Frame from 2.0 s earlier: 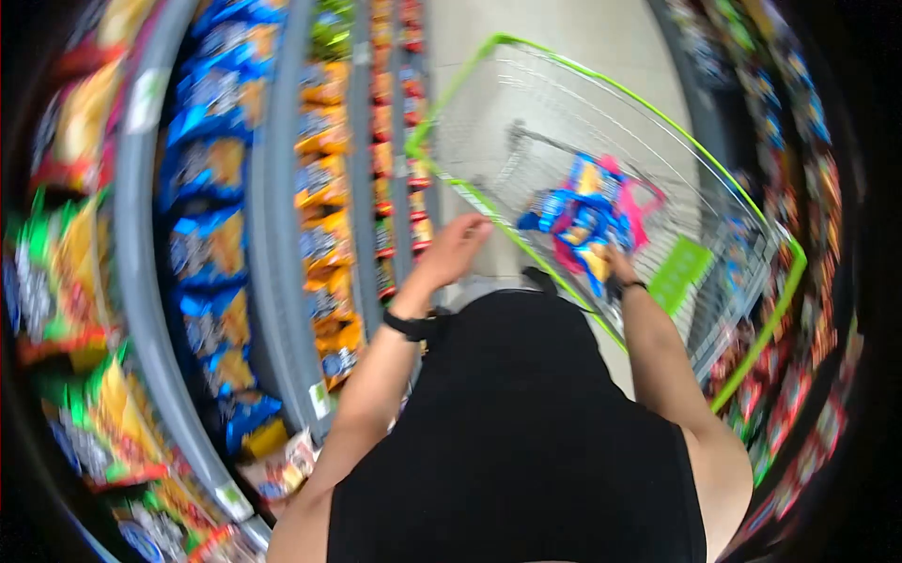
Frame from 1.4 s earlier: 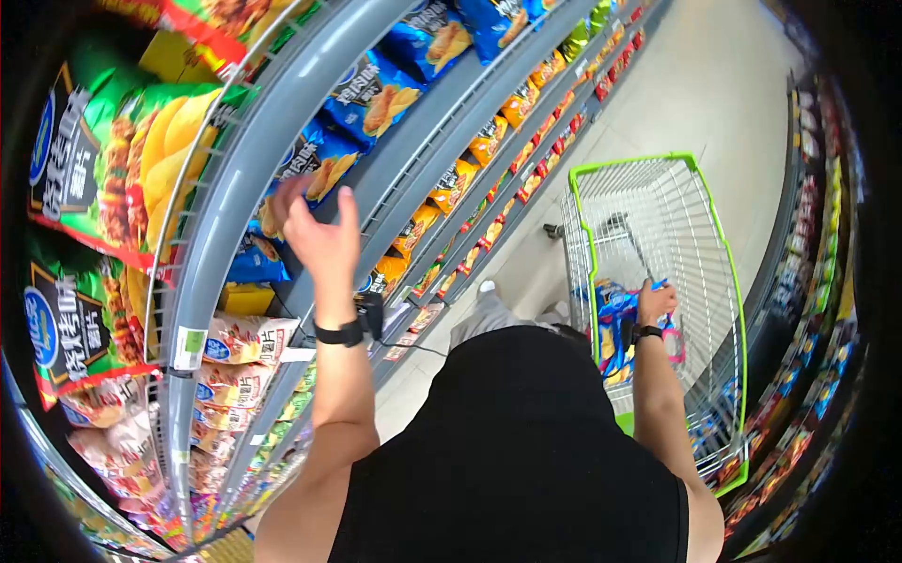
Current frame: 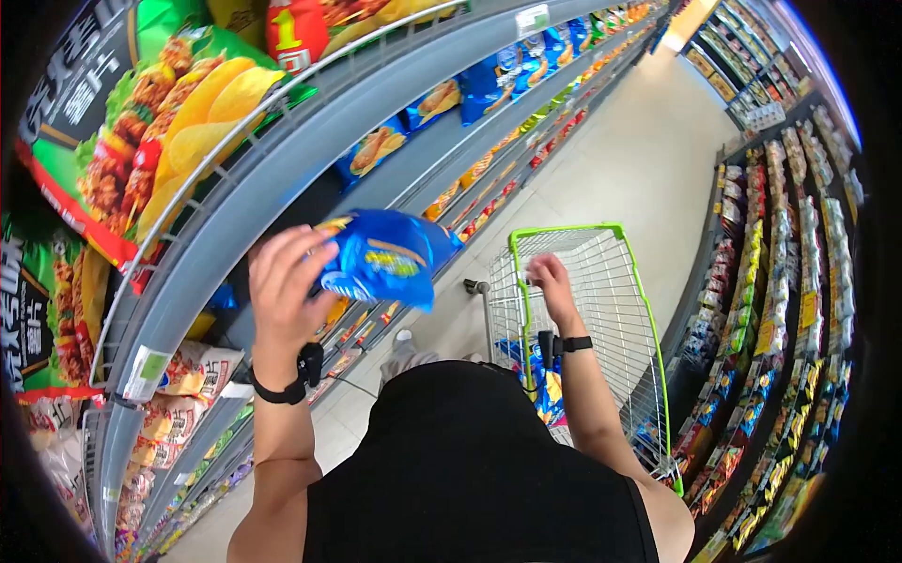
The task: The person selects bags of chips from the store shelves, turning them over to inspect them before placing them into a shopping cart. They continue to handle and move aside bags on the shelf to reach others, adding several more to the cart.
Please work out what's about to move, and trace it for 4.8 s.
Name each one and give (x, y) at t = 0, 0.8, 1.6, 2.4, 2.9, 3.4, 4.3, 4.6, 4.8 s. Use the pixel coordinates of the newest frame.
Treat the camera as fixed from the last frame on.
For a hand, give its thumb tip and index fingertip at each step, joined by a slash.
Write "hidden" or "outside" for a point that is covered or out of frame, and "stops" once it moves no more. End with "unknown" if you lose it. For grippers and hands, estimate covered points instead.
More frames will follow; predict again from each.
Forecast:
blue chip bag: (383, 259) (502, 226) (528, 274) (551, 377) (557, 357) (570, 351) stops
blue chip bag: (221, 297) (221, 297) (221, 297) (221, 297) (221, 297) (200, 281) (226, 319) (288, 261) (343, 244)
left hand: (341, 280)/(333, 248) (508, 307)/(475, 221) (529, 289)/(522, 248) (549, 347)/(549, 335) (489, 307)/(486, 296) (234, 269)/(179, 298) (225, 324)/(222, 315) (287, 305)/(294, 311) (324, 290)/(335, 306)
right hand: (537, 265)/(532, 264) (547, 269)/(562, 250) (580, 306)/(560, 292) (568, 377)/(559, 378) (567, 358)/(552, 365) (542, 334)/(536, 342) (538, 303)/(535, 309) (534, 294)/(532, 301) (546, 286)/(546, 287)

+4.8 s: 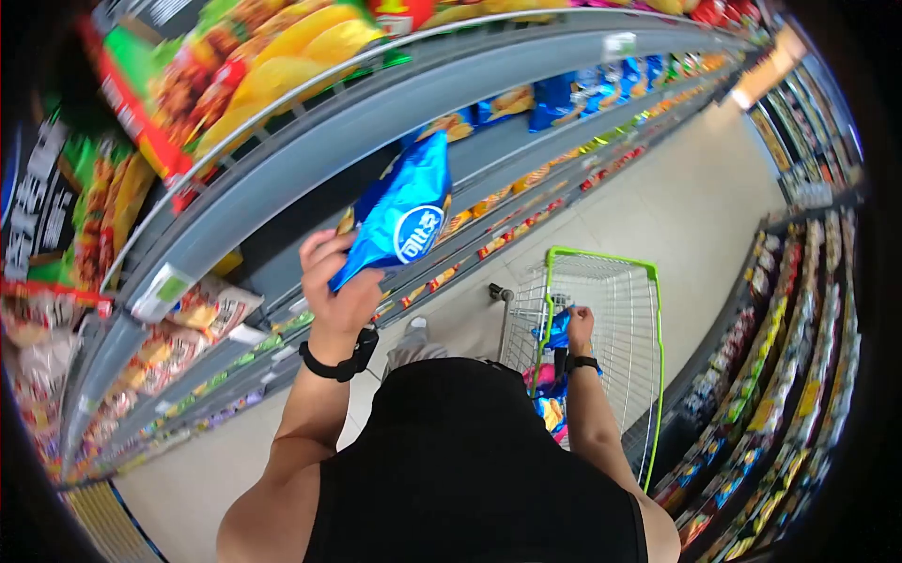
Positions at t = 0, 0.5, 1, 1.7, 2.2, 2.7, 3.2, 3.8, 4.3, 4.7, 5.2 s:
blue chip bag: (397, 214) (557, 266) (611, 360) (632, 374) (636, 373) (634, 371) (625, 366) (621, 358) (614, 353) (607, 351) (601, 351)
left hand: (367, 254)/(374, 272) (525, 239)/(514, 236) (641, 313)/(649, 297) (669, 387)/(681, 372) (671, 401)/(685, 384) (670, 406)/(687, 389) (666, 409)/(687, 390) (654, 404)/(680, 381) (642, 399)/(671, 373) (630, 392)/(664, 366) (621, 415)/(671, 392)
right hand: (570, 308)/(571, 309) (576, 320)/(582, 305) (600, 388)/(600, 366) (622, 399)/(627, 380) (627, 399)/(630, 381) (623, 395)/(625, 374) (617, 393)/(618, 369) (614, 388)/(619, 369) (607, 382)/(613, 363) (602, 379)/(606, 360) (593, 377)/(598, 361)

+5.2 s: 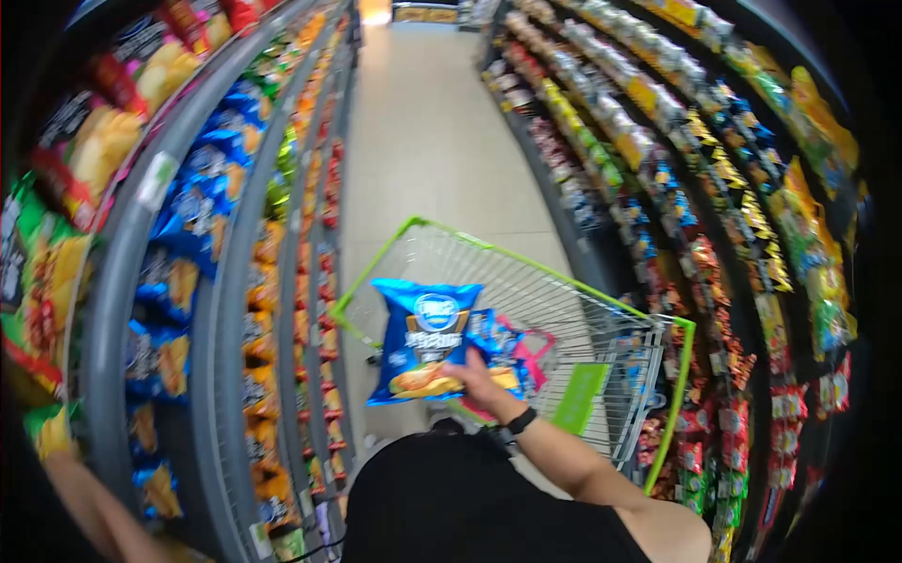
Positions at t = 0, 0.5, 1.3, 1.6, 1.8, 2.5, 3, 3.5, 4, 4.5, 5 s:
blue chip bag: (426, 341) (418, 328) (410, 311) (388, 334) (392, 333) (402, 358) (446, 339) (432, 336) (432, 336) hidden hidden
left hand: (380, 459)/(381, 403) outside (370, 353)/(340, 307) (366, 362)/(353, 336) (370, 359)/(357, 336) (410, 336)/(407, 321) (432, 332)/(425, 322) (493, 401)/(515, 340) outside (272, 508)/(265, 492) (278, 486)/(275, 479)
right hand: (441, 365)/(437, 345) (425, 362)/(420, 340) (423, 336)/(410, 321) (419, 336)/(401, 322) (416, 336)/(400, 326) (442, 338)/(434, 319) (474, 320)/(473, 323) (479, 306)/(467, 326) (351, 311)/(345, 309) (181, 403)/(158, 356) (160, 393)/(144, 370)

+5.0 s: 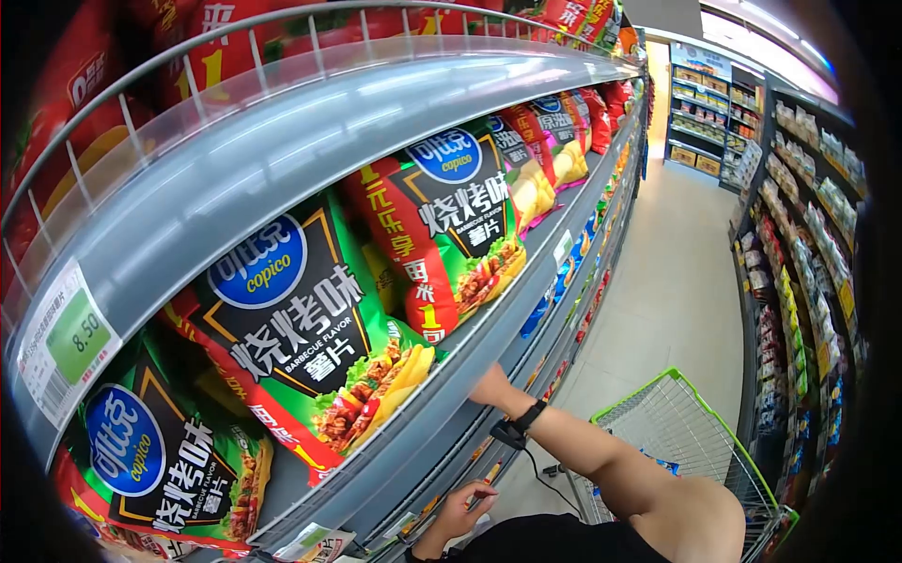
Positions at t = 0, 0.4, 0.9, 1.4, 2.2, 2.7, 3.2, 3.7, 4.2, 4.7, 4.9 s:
blue chip bag: (481, 375) (498, 385) (558, 402) (572, 438) (556, 438) (551, 432) (561, 426) (564, 421) (657, 426) (700, 441) (693, 494)
left hand: (494, 499)/(495, 494) (522, 489)/(519, 487) (563, 471)/(523, 436) (580, 475)/(529, 445) (593, 473)/(537, 435) (554, 466)/(530, 435) (548, 461)/(523, 436) (583, 468)/(549, 420) (605, 476)/(605, 464) (644, 468)/(637, 456) (654, 477)/(651, 468)
right hand: (448, 383)/(448, 359) (489, 407)/(522, 345) (544, 443)/(577, 378) (604, 464)/(595, 412) (593, 471)/(577, 427) (597, 440)/(591, 404) (591, 441)/(583, 418) (577, 471)/(579, 430) (622, 480)/(616, 449) (667, 471)/(668, 469) (671, 502)/(672, 510)

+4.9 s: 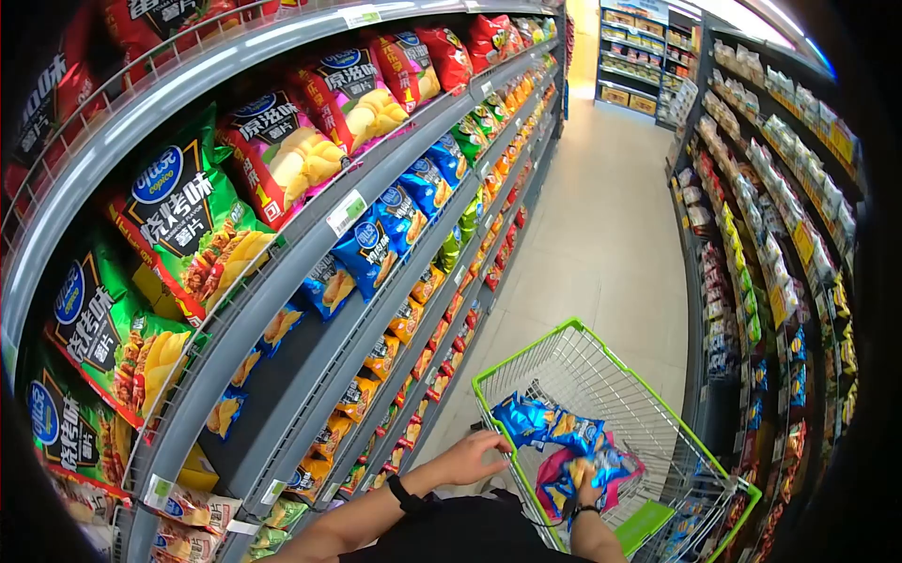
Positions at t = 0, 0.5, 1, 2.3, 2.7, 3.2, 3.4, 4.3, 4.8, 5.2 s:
green-trimmed shopping cart: (613, 443) (613, 443) (593, 410) (635, 365) (647, 350) (644, 343) (639, 344) (645, 365) stops
blue chip bag: (589, 474) (599, 438) (599, 438) hidden hidden hidden hidden hidden hidden hidden
blue chip bag: (366, 252) (366, 252) (366, 252) (368, 251) (368, 249) (404, 269) (440, 259) (549, 297) (471, 445) (460, 454)
left hand: (506, 462)/(505, 450) (528, 452)/(526, 444) (471, 417)/(467, 410) (382, 269)/(350, 271) (380, 267)/(354, 268) (401, 293)/(387, 285) (434, 287)/(421, 278) (526, 345)/(501, 322) (477, 469)/(445, 449) (474, 476)/(427, 459)
right hand: (588, 469)/(594, 475) (538, 460)/(529, 470) (503, 452)/(513, 426) (558, 386)/(572, 366) (573, 362)/(585, 347) (576, 356)/(588, 338) (575, 357)/(584, 340) (569, 326)/(561, 320) (495, 445)/(472, 424) (480, 471)/(464, 429)

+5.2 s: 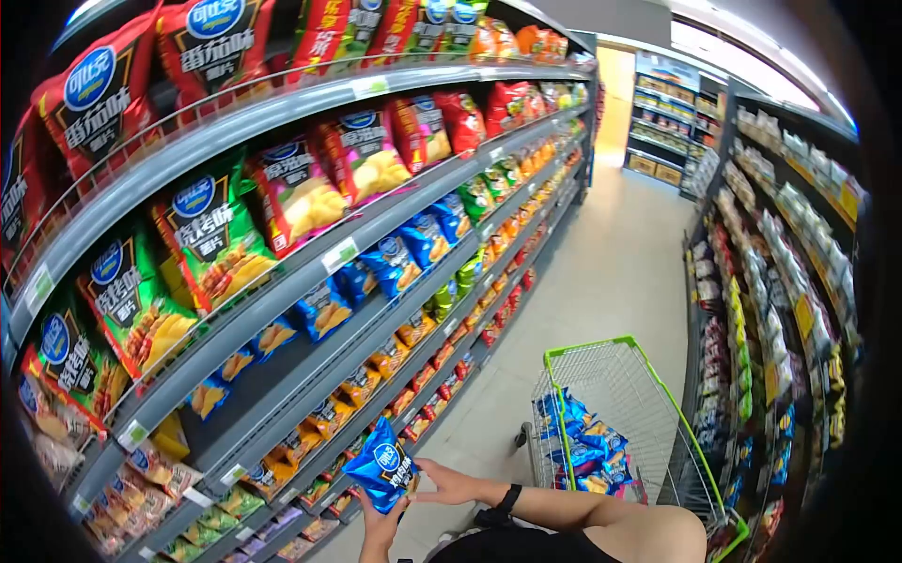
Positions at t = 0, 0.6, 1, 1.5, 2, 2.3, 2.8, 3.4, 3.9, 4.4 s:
blue chip bag: (383, 467) (476, 441) (453, 408) (505, 380) (599, 355) (609, 430) (603, 393) (603, 393) hidden hidden
blue chip bag: (323, 310) (323, 310) (323, 310) (323, 310) (323, 310) (323, 310) (323, 310) (323, 310) (322, 313) (308, 342)
left hand: (408, 501)/(372, 477) (437, 482)/(423, 455) (435, 461)/(409, 440) (452, 432)/(446, 415) (488, 431)/(490, 427) (490, 428)/(490, 424) (492, 399)/(490, 394) (300, 309)/(304, 316) (301, 298)/(305, 295) (307, 377)/(295, 366)
right hand: (412, 496)/(408, 458) (466, 461)/(446, 452) (464, 428)/(455, 420) (483, 426)/(476, 401) (601, 398)/(592, 395) (616, 444)/(609, 452) (586, 415)/(613, 403) (516, 424)/(521, 410) (506, 408)/(508, 404) (434, 402)/(427, 396)

